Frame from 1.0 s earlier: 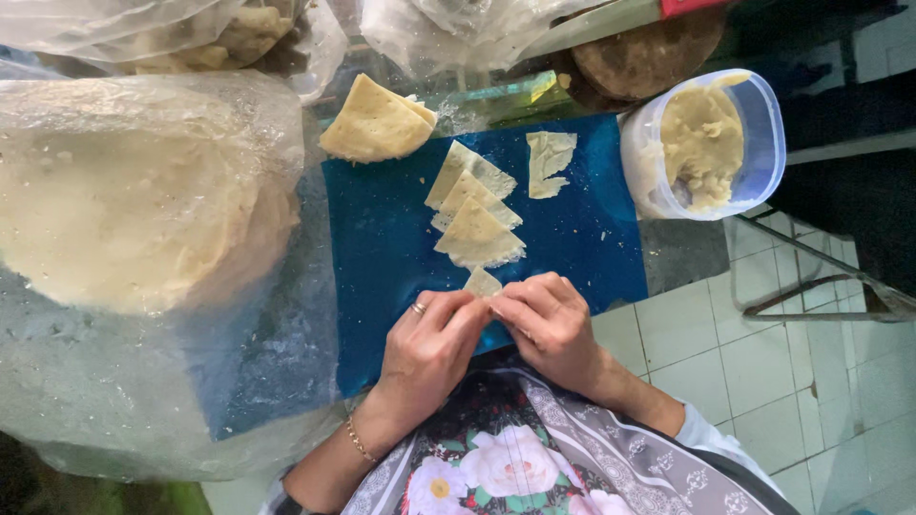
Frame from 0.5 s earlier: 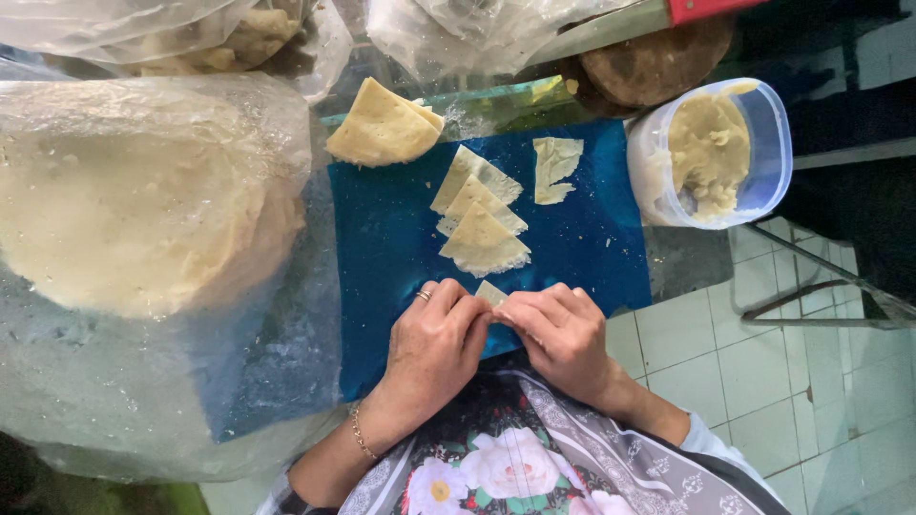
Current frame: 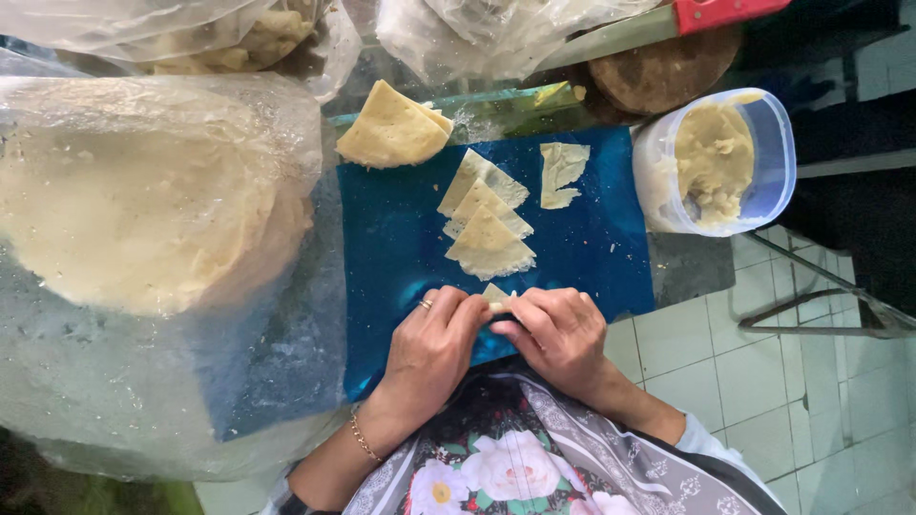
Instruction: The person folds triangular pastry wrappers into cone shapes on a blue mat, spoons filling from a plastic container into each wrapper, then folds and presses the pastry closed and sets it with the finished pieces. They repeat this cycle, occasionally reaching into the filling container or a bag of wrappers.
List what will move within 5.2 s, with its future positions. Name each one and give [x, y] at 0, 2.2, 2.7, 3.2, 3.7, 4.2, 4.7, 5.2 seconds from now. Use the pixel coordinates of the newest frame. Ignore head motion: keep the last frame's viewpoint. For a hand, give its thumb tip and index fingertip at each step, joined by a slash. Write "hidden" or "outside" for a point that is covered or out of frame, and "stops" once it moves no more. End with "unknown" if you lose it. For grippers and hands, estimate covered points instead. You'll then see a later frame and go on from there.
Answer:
small white plastic spoon: hidden outside outside outside outside [538, 116] [504, 243] [494, 251]
left hand: [486, 317]/[482, 311] [465, 306]/[459, 300] [464, 305]/[458, 302] [466, 305]/[461, 305] [474, 302]/[468, 299] [457, 291]/[454, 270] [464, 272]/[483, 240] [447, 268]/[449, 248]

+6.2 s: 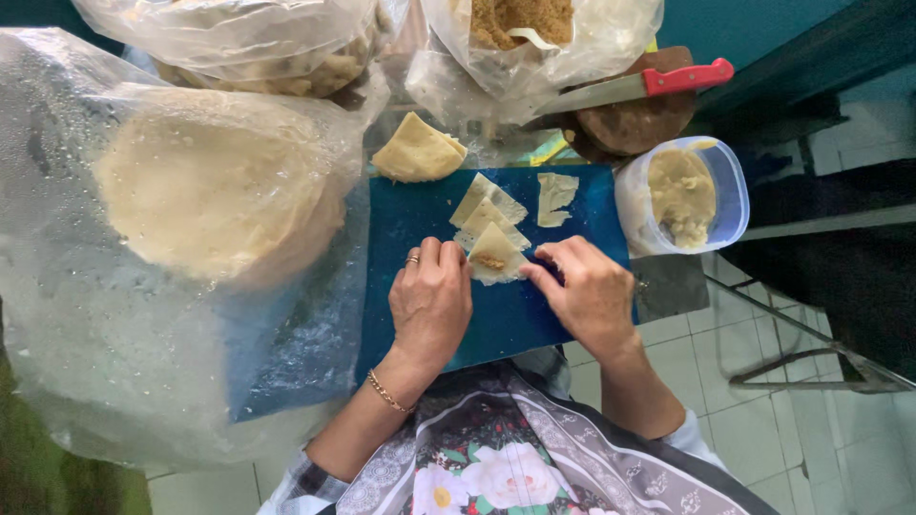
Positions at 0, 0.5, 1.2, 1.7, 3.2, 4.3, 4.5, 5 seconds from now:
triangular pastry wrapper: [495, 256] [496, 264] [496, 286] [489, 276] [503, 295] stops
left hand: [469, 266]/[458, 263] [474, 270]/[463, 270] [477, 324]/[483, 303] [478, 294]/[477, 287] [481, 321]/[494, 304] [485, 320]/[496, 304] [486, 318]/[498, 300] [488, 305]/[490, 296]
right hand: [523, 262]/[537, 251] [516, 274]/[520, 263] [501, 328]/[506, 295] [492, 295]/[497, 288] [545, 299]/[539, 282] [542, 299]/[518, 281] [520, 308]/[492, 284] [504, 314]/[508, 301]

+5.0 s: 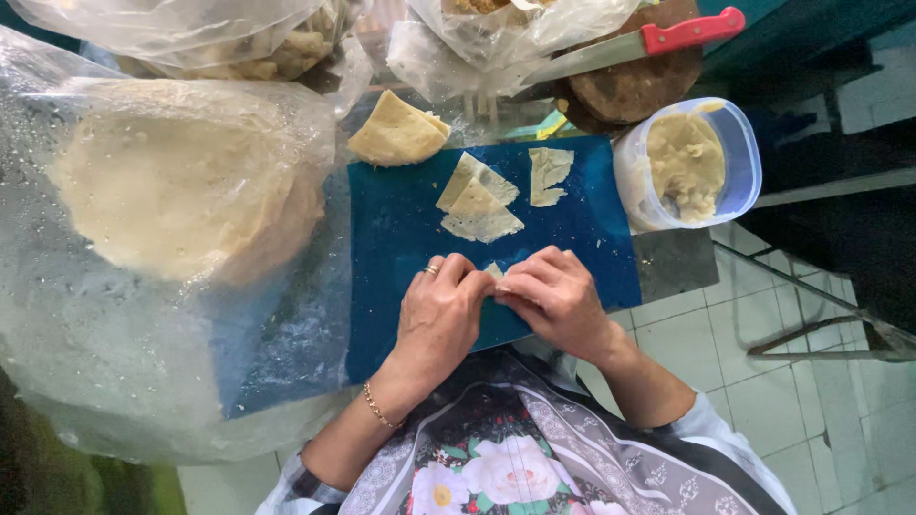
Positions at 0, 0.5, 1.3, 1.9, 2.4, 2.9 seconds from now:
triangular pastry wrapper: [479, 213] [479, 213] [479, 213] [480, 211] [485, 242] [481, 260]
small white plastic spoon: [527, 4] [527, 4] [527, 4] [527, 4] [527, 4] outside
left hand: [484, 290]/[485, 281] [477, 284]/[473, 275] [455, 289]/[454, 284] [459, 215]/[447, 215] [460, 252]/[455, 251] [454, 289]/[459, 274]
right hand: [501, 299]/[503, 286] [500, 287]/[500, 258] outside [504, 220]/[516, 213] [511, 245]/[513, 232] outside

